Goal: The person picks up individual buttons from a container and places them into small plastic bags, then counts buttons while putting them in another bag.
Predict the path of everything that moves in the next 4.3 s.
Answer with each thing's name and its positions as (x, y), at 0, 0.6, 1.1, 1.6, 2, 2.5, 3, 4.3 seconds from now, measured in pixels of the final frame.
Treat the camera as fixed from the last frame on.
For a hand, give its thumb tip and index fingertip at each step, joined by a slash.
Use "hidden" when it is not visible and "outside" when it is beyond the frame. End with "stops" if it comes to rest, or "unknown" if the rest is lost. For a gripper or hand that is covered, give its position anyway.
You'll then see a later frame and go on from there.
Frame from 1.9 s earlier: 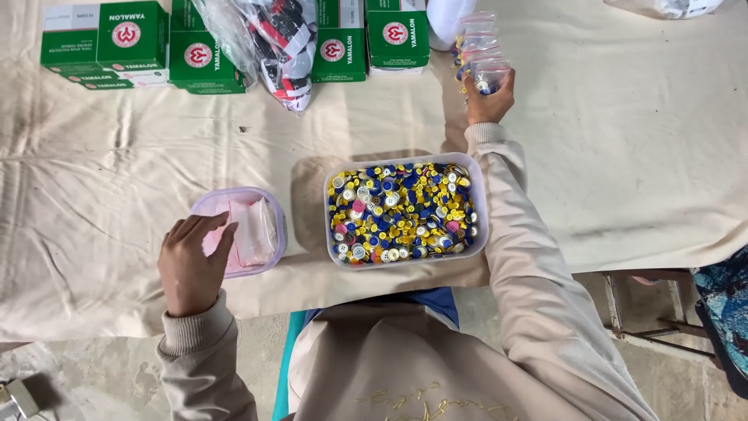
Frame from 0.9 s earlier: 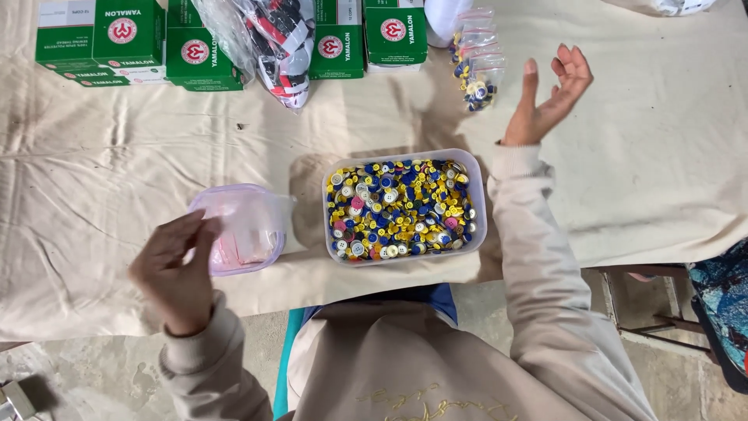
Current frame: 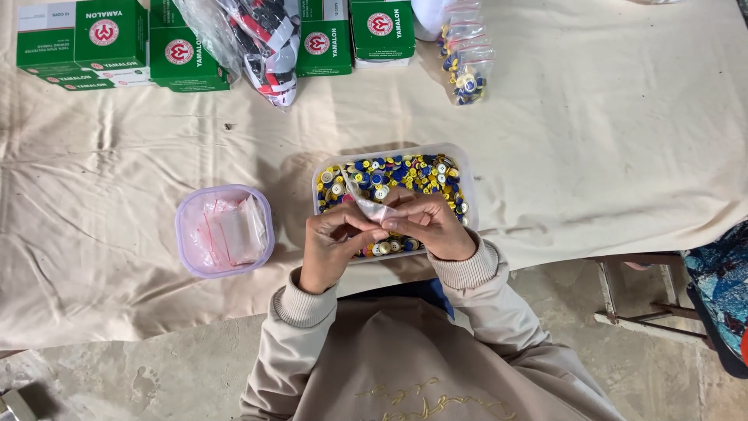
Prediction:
small clear zip bag: (366, 199) (356, 198) (358, 187) (384, 201) (386, 206) (389, 197) (383, 195) (392, 200)
left hand: (387, 231)/(380, 227) (369, 211)/(366, 213) (386, 210)/(404, 211) (351, 212)/(355, 201) (353, 216)/(351, 206) (395, 197)/(398, 185) (394, 197)/(381, 174) (406, 208)/(392, 177)
right hand: (385, 222)/(378, 218) (390, 202)/(391, 199) (391, 201)/(392, 199) (407, 198)/(408, 193) (406, 213)/(408, 193) (389, 200)/(407, 190) (439, 186)/(436, 181) (399, 196)/(402, 187)

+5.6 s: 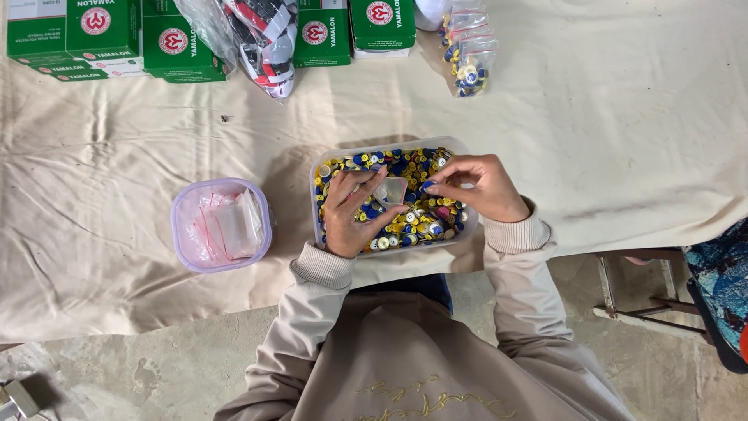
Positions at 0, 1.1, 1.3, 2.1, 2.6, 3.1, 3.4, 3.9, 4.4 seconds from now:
blue and white button: (428, 186) (403, 185) hidden hidden hidden hidden hidden hidden hidden
blue button with gold rim: hidden hidden hidden hidden (419, 175) (400, 184) (402, 184) (403, 187) hidden
right hand: (431, 189)/(429, 181) (400, 189)/(408, 175) (401, 187)/(407, 174) (407, 197)/(405, 189) (420, 184)/(419, 171) (401, 191)/(400, 177) stops

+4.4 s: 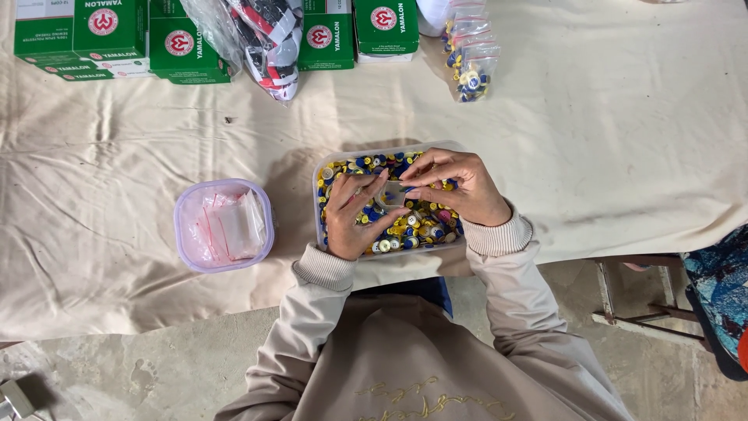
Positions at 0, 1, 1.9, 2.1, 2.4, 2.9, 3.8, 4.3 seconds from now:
right hand: (407, 195)/(405, 185) (421, 184)/(420, 173) (403, 189)/(403, 180) (400, 191)/(400, 180) (402, 192)/(400, 179) (396, 179)/(395, 170) (418, 192)/(416, 190) (417, 185)/(419, 173)

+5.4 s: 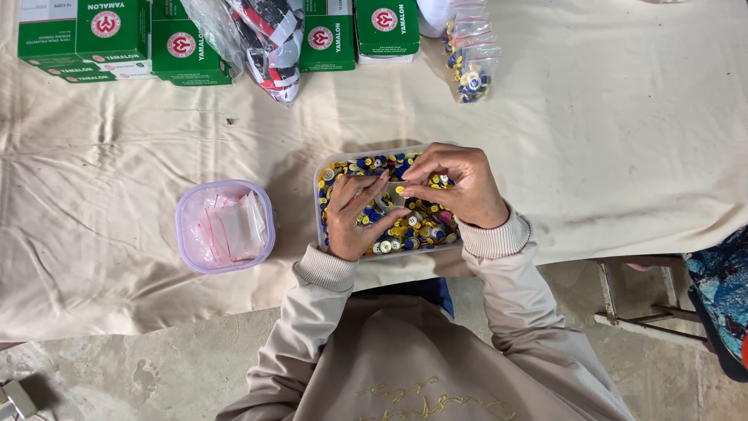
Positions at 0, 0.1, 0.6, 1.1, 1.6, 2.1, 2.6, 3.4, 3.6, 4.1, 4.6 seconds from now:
small blue button: hidden hidden hidden hidden (430, 182) (397, 191) hidden hidden hidden hidden hidden
right hand: (402, 191)/(405, 178) (400, 186)/(402, 174) (434, 154)/(430, 149) (427, 171)/(424, 162) (428, 190)/(424, 176) (401, 196)/(402, 186) (436, 159)/(431, 151) (439, 169)/(435, 161) (429, 167)/(425, 160) (405, 187)/(405, 172) (433, 159)/(425, 152)

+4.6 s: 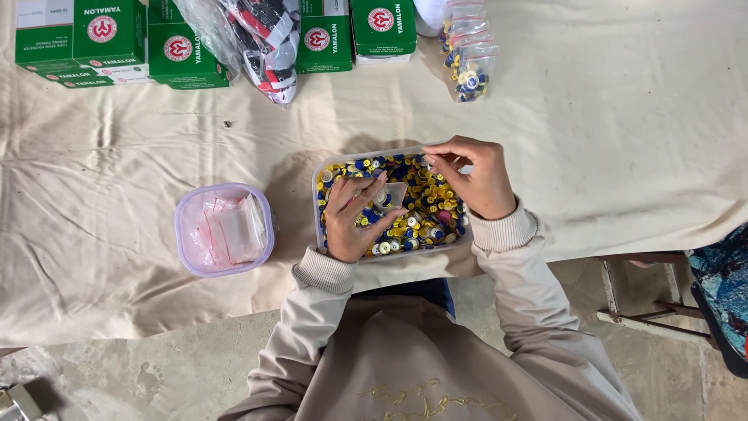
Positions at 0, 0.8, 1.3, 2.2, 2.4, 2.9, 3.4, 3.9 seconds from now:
blue button with white rim: hidden hidden (425, 171) (406, 187) (401, 186) (392, 211) (392, 208) (386, 198)
right hand: (430, 159)/(422, 152) (431, 167)/(429, 162) (429, 171)/(428, 160) (400, 193)/(401, 180) (401, 193)/(398, 177) (397, 187)/(404, 182) (393, 209)/(397, 205) (436, 162)/(433, 157)

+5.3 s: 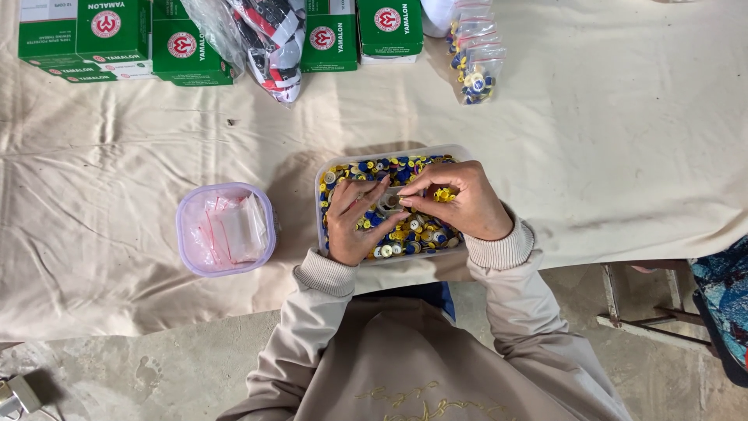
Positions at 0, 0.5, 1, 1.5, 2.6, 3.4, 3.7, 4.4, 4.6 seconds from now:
right hand: (404, 202)/(398, 192) (399, 199)/(395, 186) (426, 175)/(420, 164) (434, 190)/(433, 179) (400, 192)/(401, 181) (425, 186)/(422, 178) (424, 184)/(422, 176) (403, 203)/(400, 190) (395, 194)/(396, 184)

